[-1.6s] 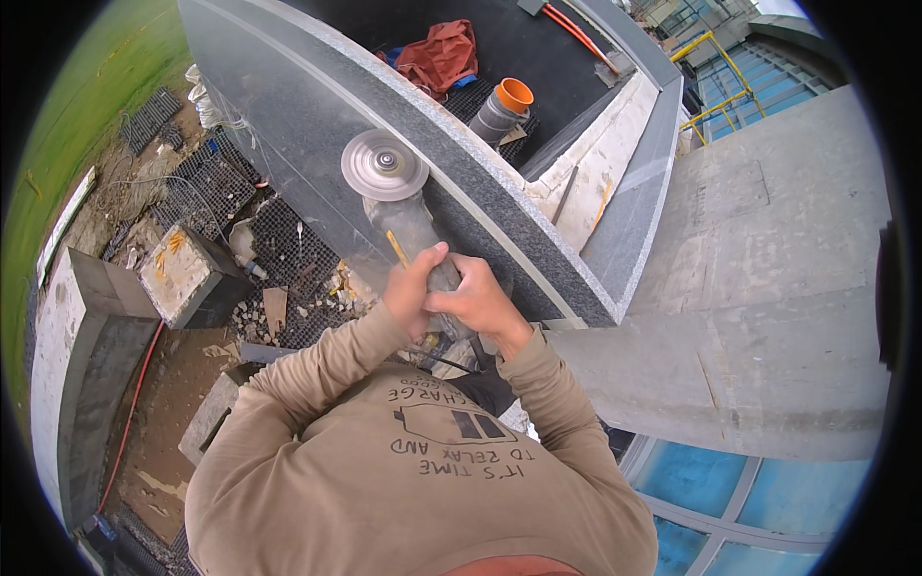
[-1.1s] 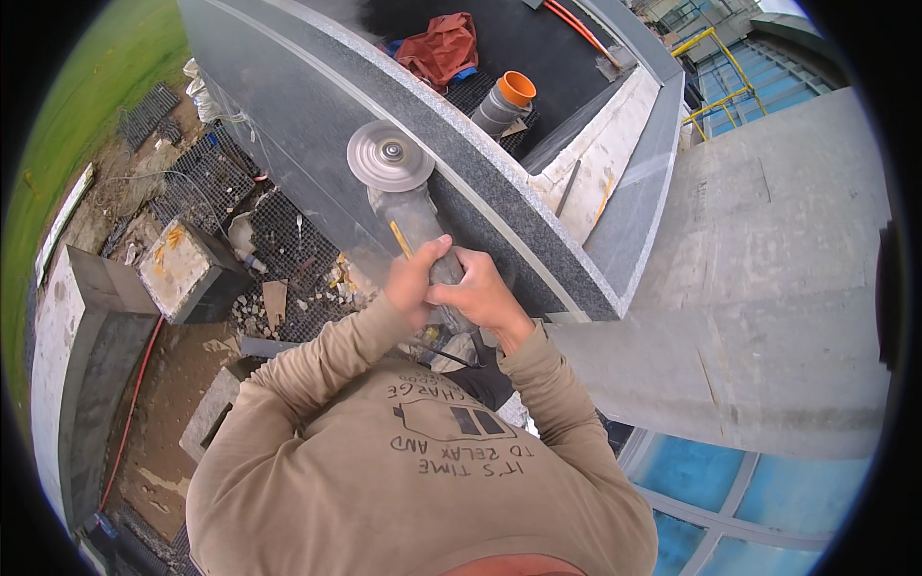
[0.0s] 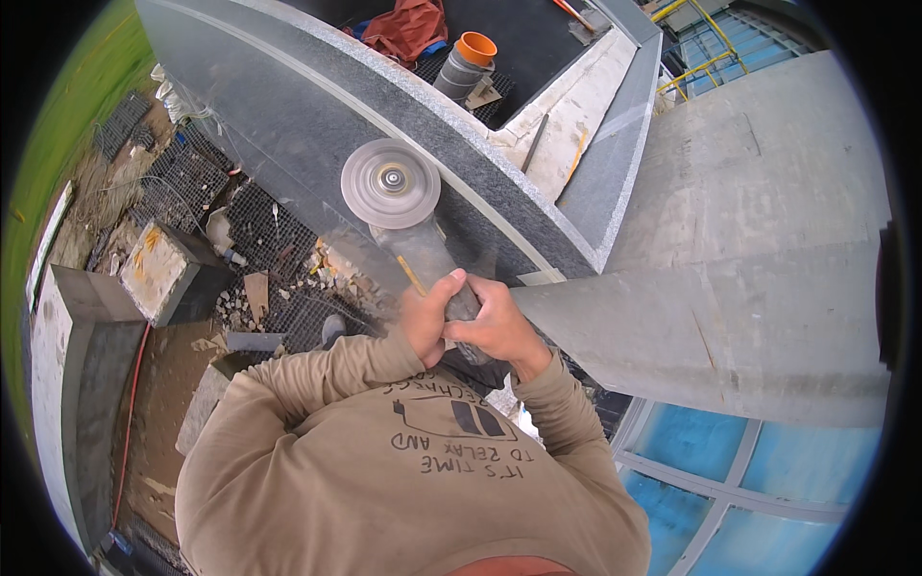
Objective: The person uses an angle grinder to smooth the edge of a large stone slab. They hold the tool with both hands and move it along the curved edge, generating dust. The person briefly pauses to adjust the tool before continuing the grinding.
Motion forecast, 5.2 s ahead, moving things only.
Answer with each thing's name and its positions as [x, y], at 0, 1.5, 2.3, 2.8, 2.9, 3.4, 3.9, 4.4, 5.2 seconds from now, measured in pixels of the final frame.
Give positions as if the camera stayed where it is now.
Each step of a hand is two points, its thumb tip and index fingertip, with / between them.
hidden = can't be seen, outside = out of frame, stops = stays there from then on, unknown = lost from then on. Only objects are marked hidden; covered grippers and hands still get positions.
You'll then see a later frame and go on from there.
gray angle grinder: [425, 255] [386, 214] [376, 193] [407, 234] [410, 237] [386, 210] [378, 189] [410, 238] [394, 226]
left hand: [455, 273]/[460, 273] [414, 223]/[424, 231] [405, 206]/[410, 211] [432, 246]/[440, 250] [436, 250]/[444, 254] [413, 220]/[424, 228] [404, 202]/[415, 211] [438, 251]/[444, 252] [424, 238]/[432, 243]
right hand: [445, 329]/[442, 292] [403, 281]/[401, 255] [390, 260]/[391, 240] [426, 304]/[422, 275] [430, 308]/[426, 279] [405, 277]/[402, 253] [396, 260]/[394, 240] [434, 308]/[427, 275] [419, 295]/[413, 266]

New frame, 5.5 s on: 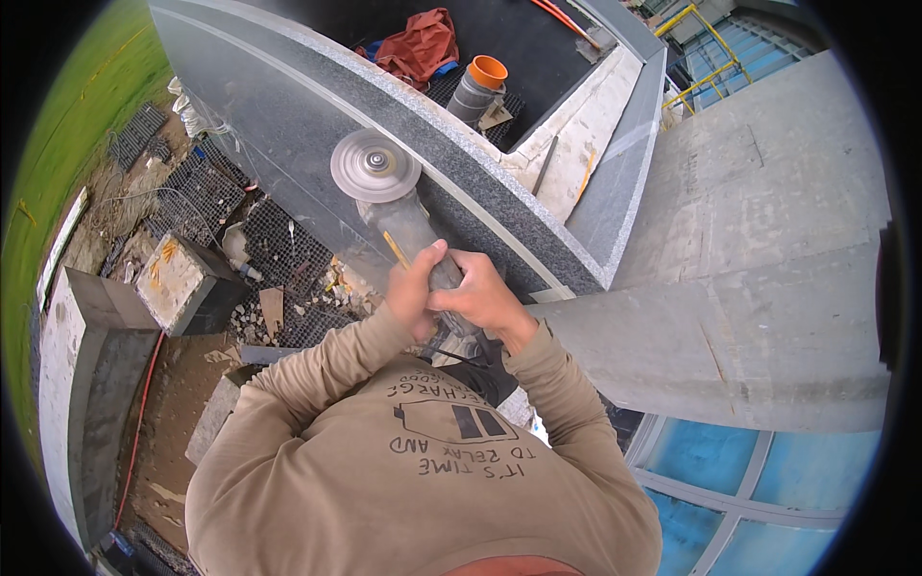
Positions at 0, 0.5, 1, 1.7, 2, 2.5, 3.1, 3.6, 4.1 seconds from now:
gray angle grinder: [408, 233] [406, 227] [441, 269] [421, 247] [413, 236] [402, 218] [278, 262] [225, 238] [279, 311]
left hand: [436, 243]/[444, 248] [432, 239]/[442, 246] [466, 285]/[471, 287] [448, 258]/[455, 264] [437, 245]/[447, 251] [428, 233]/[437, 238] [261, 270]/[303, 251] [209, 221]/[236, 198] [281, 323]/[291, 291]
right hand: [430, 299]/[425, 273] [428, 296]/[424, 272] [460, 338]/[454, 305] [442, 314]/[438, 285] [431, 300]/[428, 276] [422, 284]/[420, 261] [296, 337]/[306, 298] [575, 252]/[619, 228] [555, 258]/[577, 227]

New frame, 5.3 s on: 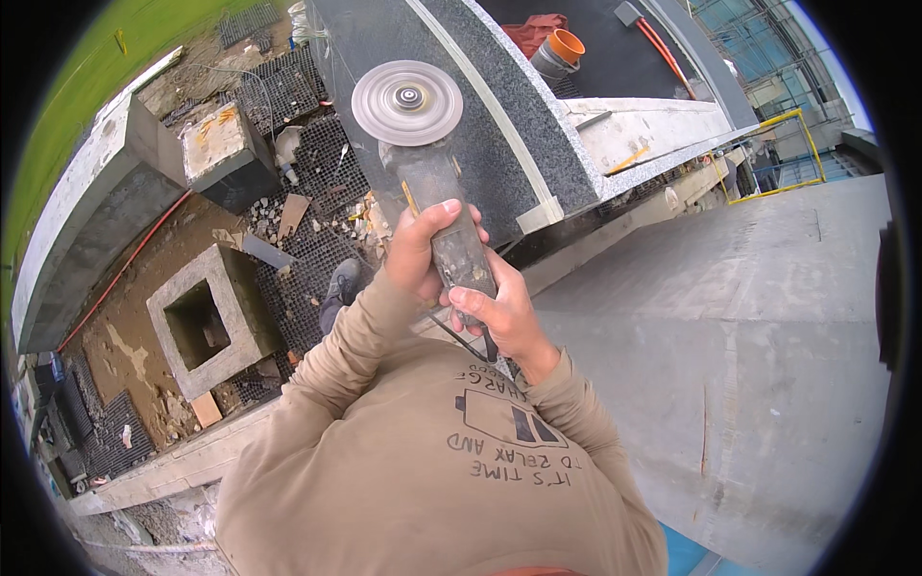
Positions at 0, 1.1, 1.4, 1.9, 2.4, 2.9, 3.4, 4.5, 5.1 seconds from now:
gray angle grinder: [432, 184] [441, 147] [441, 147] [439, 139] [440, 139] [447, 152] [450, 164] [467, 185] [474, 198]
left hand: [450, 205]/[464, 196] [455, 159]/[475, 179] [456, 159]/[475, 180] [455, 149]/[470, 169] [457, 148]/[470, 166] [464, 162]/[475, 179] [470, 176]/[480, 194] [485, 201]/[497, 220] [496, 214]/[507, 231]
right hand: [459, 291]/[449, 263] [469, 244]/[454, 232] [471, 241]/[455, 230] [469, 233]/[453, 221] [470, 230]/[455, 218] [480, 247]/[460, 235] [485, 262]/[464, 242] [505, 288]/[480, 269] [515, 301]/[489, 280]

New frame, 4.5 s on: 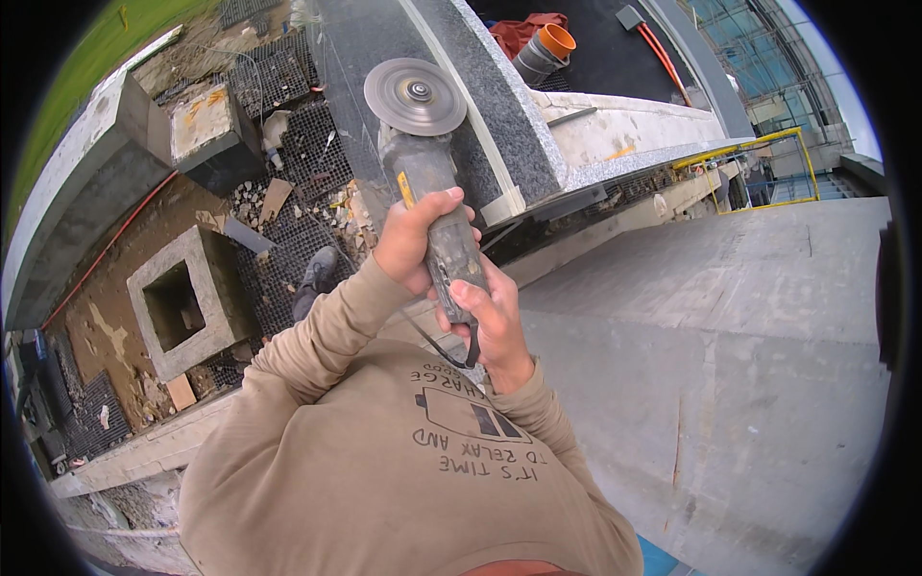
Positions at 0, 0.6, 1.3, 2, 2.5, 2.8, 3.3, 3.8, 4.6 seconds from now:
gray angle grinder: [431, 173] [437, 186] [445, 209] [452, 233] [458, 248] [460, 257] [464, 268] [469, 278] [468, 269]
left hand: [449, 190]/[462, 210] [459, 204]/[472, 223] [466, 227]/[479, 244] [474, 254]/[486, 271] [481, 270]/[493, 284] [485, 276]/[495, 289] [492, 289]/[499, 297] [494, 300]/[502, 307] [488, 290]/[499, 298]
right hand: [460, 281]/[440, 260] [471, 295]/[449, 273] [482, 318]/[459, 289] [488, 344]/[465, 311] [495, 360]/[471, 323] [499, 368]/[475, 336] [502, 376]/[480, 335] [505, 387]/[485, 340] [503, 379]/[481, 337]

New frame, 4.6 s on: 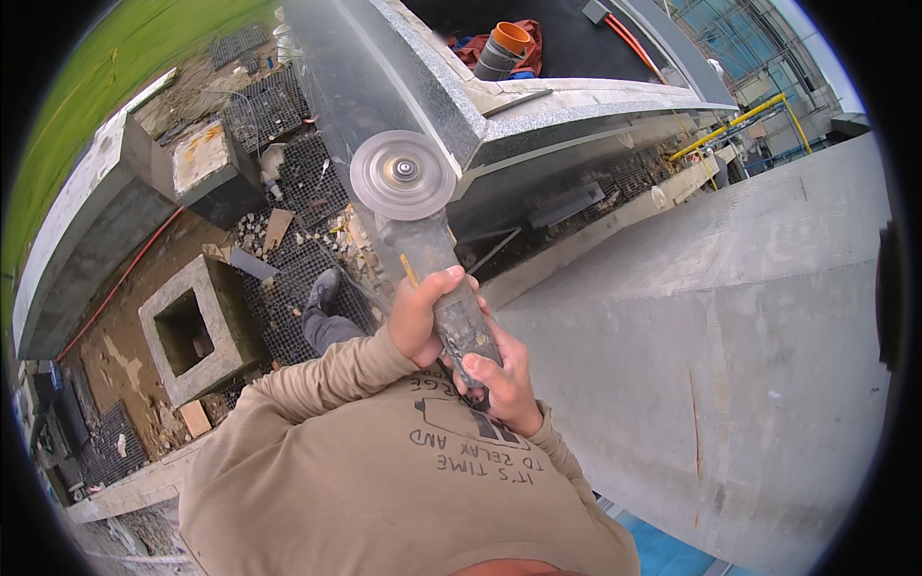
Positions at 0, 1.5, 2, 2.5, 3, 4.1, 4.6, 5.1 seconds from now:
gray angle grinder: [431, 252] [382, 157] [369, 131] [363, 119] [358, 101] [365, 118] [379, 147] [399, 181]
left hand: [452, 269]/[470, 281] [410, 170]/[424, 188] [394, 142]/[412, 164] [388, 126]/[405, 146] [381, 110]/[396, 125] [389, 128]/[403, 142] [403, 159]/[417, 174] [421, 192]/[441, 209]
right hand: [473, 356]/[455, 322] [419, 243]/[411, 231] [404, 206]/[395, 212] [395, 188]/[387, 189] [385, 166]/[379, 170] [398, 190]/[389, 192] [418, 228]/[405, 225] [445, 270]/[427, 258]

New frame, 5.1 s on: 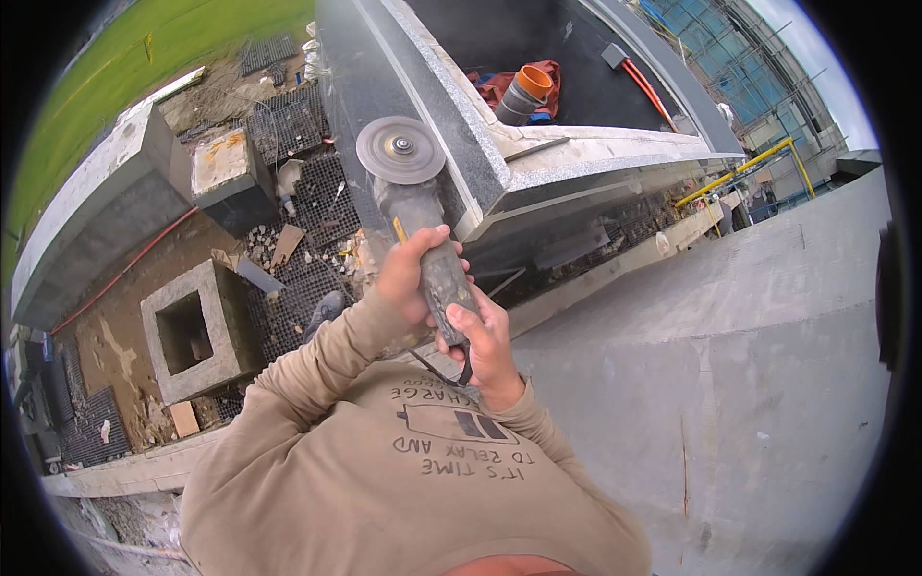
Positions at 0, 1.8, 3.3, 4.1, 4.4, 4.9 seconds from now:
gray angle grinder: [419, 215] [457, 306] [416, 210] [399, 174] [393, 155] [390, 141]
left hand: [439, 227]/[455, 245] [476, 319]/[488, 329] [434, 227]/[453, 247] [416, 186]/[434, 207] [411, 171]/[426, 187] [406, 155]/[419, 170]
right hand: [456, 304]/[439, 291] [495, 407]/[476, 371] [447, 302]/[433, 289] [426, 254]/[413, 250] [418, 233]/[406, 233] [410, 214]/[400, 215]

